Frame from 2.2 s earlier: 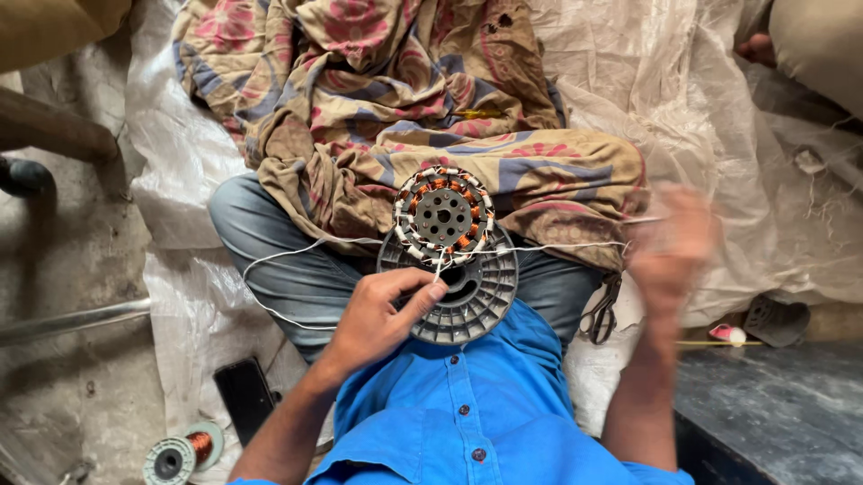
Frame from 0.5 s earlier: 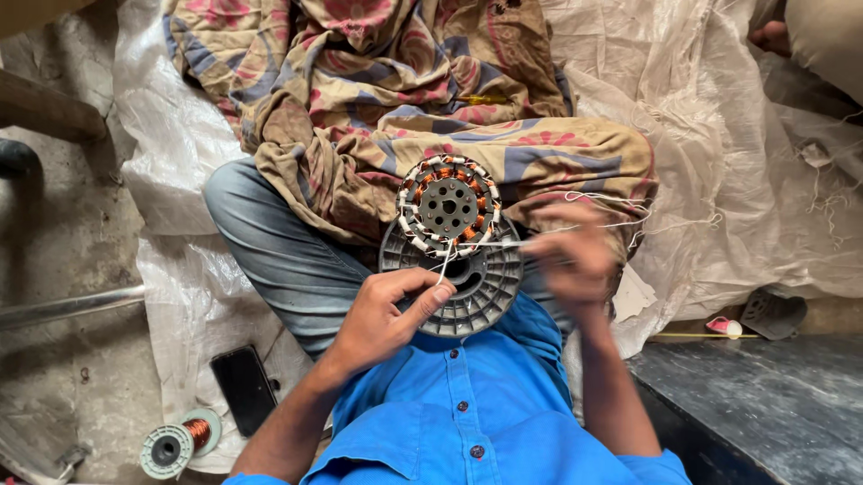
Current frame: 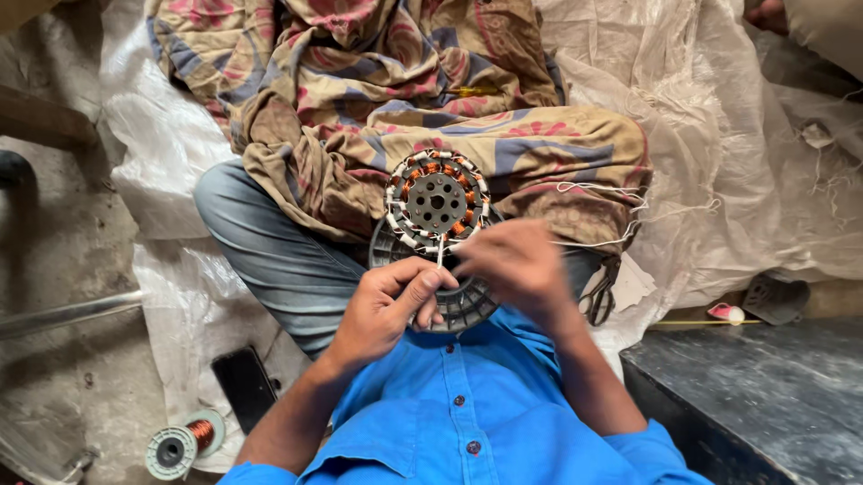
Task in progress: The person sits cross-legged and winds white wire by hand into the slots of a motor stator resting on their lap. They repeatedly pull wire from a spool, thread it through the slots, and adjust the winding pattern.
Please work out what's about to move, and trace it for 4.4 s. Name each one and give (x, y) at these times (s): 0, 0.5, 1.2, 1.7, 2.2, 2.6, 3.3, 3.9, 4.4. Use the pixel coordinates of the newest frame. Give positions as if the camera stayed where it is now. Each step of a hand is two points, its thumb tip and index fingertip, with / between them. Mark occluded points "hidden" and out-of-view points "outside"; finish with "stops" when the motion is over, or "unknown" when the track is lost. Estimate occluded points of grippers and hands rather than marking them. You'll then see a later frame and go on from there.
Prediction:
long white string: (472, 256) (462, 237) (445, 207) (478, 236) (555, 216) (496, 237) (523, 265) (549, 273) (549, 273)
left hand: (436, 278)/(454, 289) (403, 161)/(388, 118) (427, 251)/(428, 226) (445, 259)/(439, 230) (444, 264)/(437, 235) (443, 262)/(438, 234) (442, 261)/(443, 234) (305, 326)/(283, 317) (311, 305)/(284, 289)
right hand: (476, 273)/(474, 254) (452, 270)/(450, 260) (444, 216)/(444, 205) (482, 235)/(497, 223) (721, 167)/(745, 171) (475, 251)/(485, 242) (438, 302)/(453, 292) (625, 239)/(633, 234) (583, 268)/(597, 248)

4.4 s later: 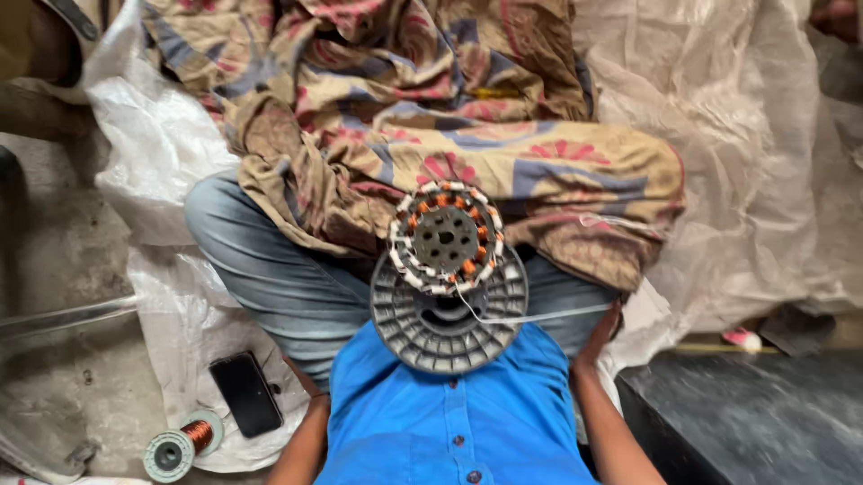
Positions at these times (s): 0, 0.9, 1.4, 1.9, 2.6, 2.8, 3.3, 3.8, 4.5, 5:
motor stator with copper coils: (446, 237) (446, 237) (448, 236) (457, 311) (464, 272) stops
beige floral cloth: (411, 115) (411, 115) (411, 115) (411, 115) (427, 107) (432, 100) (419, 124) (399, 135) (395, 144) (396, 114)
small yellow screwdriver: (489, 93) hidden hidden hidden hidden hidden hidden hidden (573, 78) (486, 201)
left hand: (303, 329)/(276, 309) (311, 348)/(288, 321) (439, 231)/(413, 182) (432, 310)/(447, 280) (344, 204)/(337, 187) (291, 188)/(304, 169) (177, 257)/(175, 252) (211, 292)/(204, 281) (88, 246)/(81, 242) (220, 252)/(215, 242)
right hand: (592, 300)/(609, 279) (592, 304)/(609, 280) (586, 314)/(604, 293) (692, 289)/(680, 294) (516, 73)/(517, 73) (496, 120)/(486, 106) (478, 140)/(470, 136) (543, 46)/(545, 35) (565, 98)/(564, 70) (493, 204)/(476, 186)

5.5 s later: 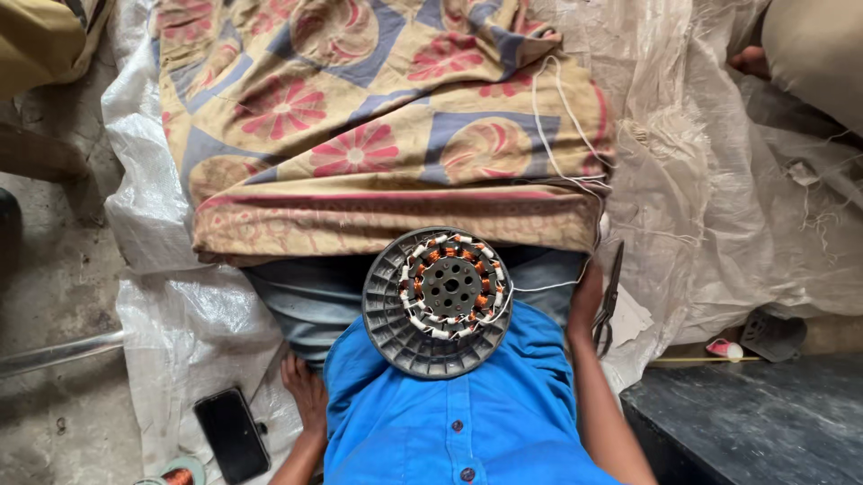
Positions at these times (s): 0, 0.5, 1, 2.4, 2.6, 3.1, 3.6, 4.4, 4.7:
long white string: (553, 286) (553, 286) (553, 286) (557, 299) (535, 301) (510, 381) (471, 308) (344, 186) (366, 209)
left hand: (326, 349)/(306, 330) (321, 342)/(302, 324) (324, 360)/(295, 343) (439, 336)/(451, 280) (408, 322)/(427, 283) (464, 441)/(465, 415) (430, 375)/(440, 362) (129, 166)/(100, 151) (426, 331)/(437, 267)
right hand: (590, 248)/(603, 237) (579, 228)/(589, 205) (579, 259)/(591, 237) (473, 326)/(481, 314) (448, 349)/(469, 333) (595, 354)/(581, 346) (533, 305)/(537, 298) (533, 237)/(542, 224) (452, 317)/(456, 302)

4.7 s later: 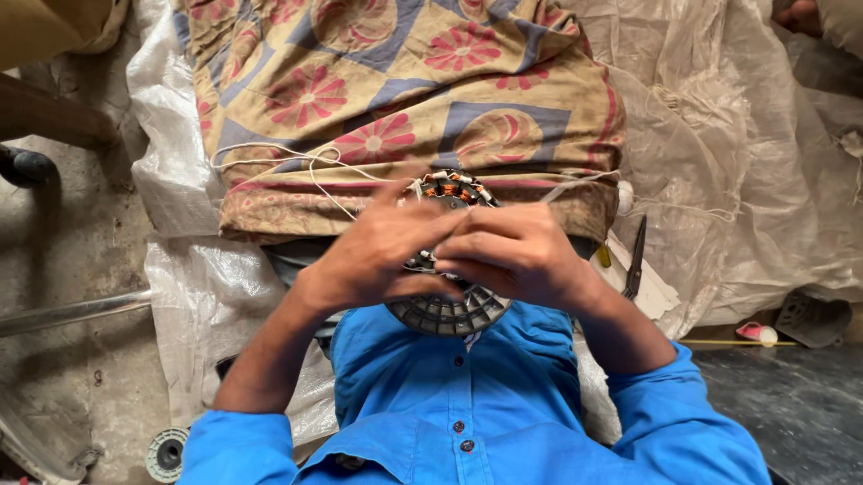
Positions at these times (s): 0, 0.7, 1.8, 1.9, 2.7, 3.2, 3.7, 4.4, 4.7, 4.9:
motor stator with copper coils: (448, 213) (448, 213) (448, 213) (448, 213) (448, 213) (448, 213) (448, 213) (448, 213) (451, 230) (450, 227)
long white string: (378, 178) (435, 230) (354, 135) (361, 125) (412, 268) (367, 263) (357, 224) (365, 221) (352, 222) (349, 216)
left hand: (431, 289)/(441, 227) (419, 251)/(422, 225) unknown
right hand: (450, 266)/(454, 250) (462, 234)/(467, 216) (567, 165)/(572, 156) (555, 170)/(562, 161) (525, 175)/(528, 160) (668, 163)/(639, 147) (473, 293)/(470, 274) (478, 281)/(491, 270) (483, 263)/(494, 255) (483, 249)/(492, 241)

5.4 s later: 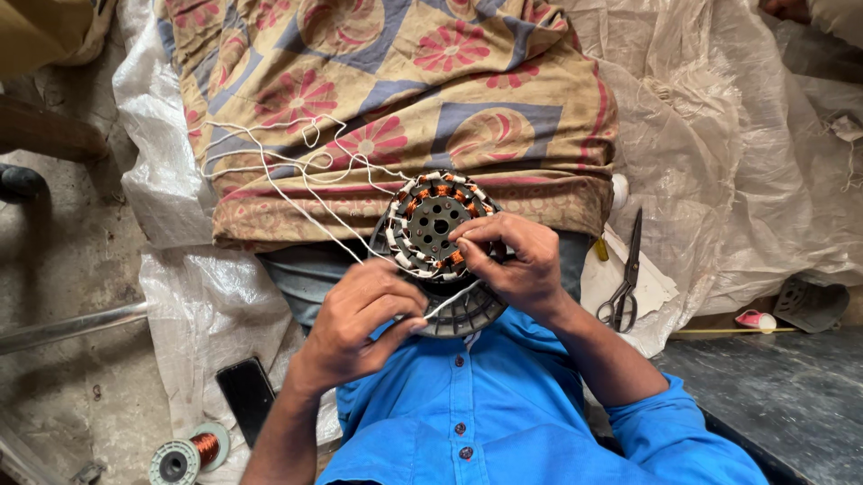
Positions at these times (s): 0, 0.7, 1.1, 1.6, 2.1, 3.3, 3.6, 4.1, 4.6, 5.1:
long white string: (357, 245) (347, 234) (344, 233) (374, 273) (379, 279) (431, 276) (499, 260) (454, 274) (488, 267) (448, 274)
left hand: (423, 324)/(412, 315) (440, 298)/(434, 278) (440, 292)/(439, 279) (432, 336)/(442, 310) (397, 330)/(405, 323) (399, 303)/(406, 295) (400, 307)/(403, 295) (412, 305)/(418, 297) (411, 305)/(415, 294) (398, 298)/(392, 287)
right hand: (463, 243)/(469, 239) (453, 234)/(459, 229) (441, 251)/(445, 238) (410, 387)/(376, 388) (456, 328)/(427, 320) (523, 280)/(531, 276) (793, 176)/(818, 168) (505, 279)/(520, 272) (644, 208)/(665, 192) (484, 300)/(498, 289)

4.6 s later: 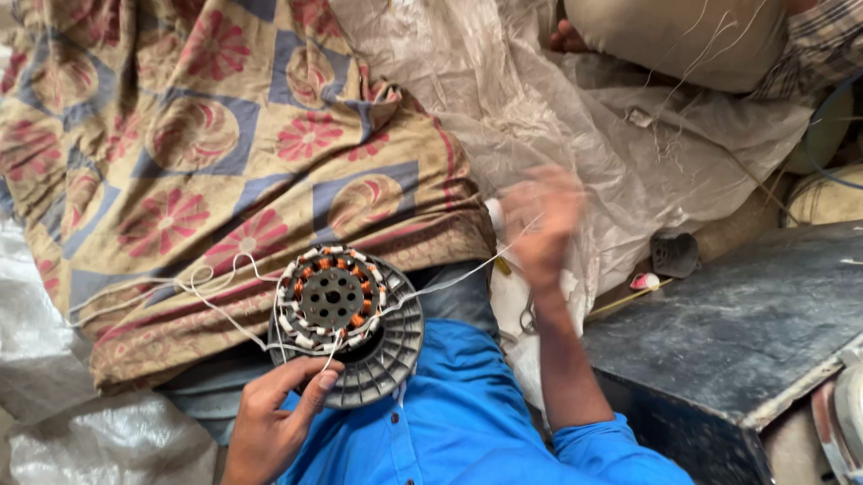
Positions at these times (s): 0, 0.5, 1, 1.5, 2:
long white string: (391, 307) (356, 328) (371, 318) (381, 314) (393, 291)
left hand: (331, 372)/(333, 359) (313, 370)/(304, 362) (313, 382)/(283, 373) (264, 248)/(253, 242) (219, 320)/(231, 314)
right hand: (499, 213)/(508, 195) (398, 340)/(407, 324) (448, 299)/(453, 290) (478, 282)/(483, 275) (582, 159)/(606, 164)

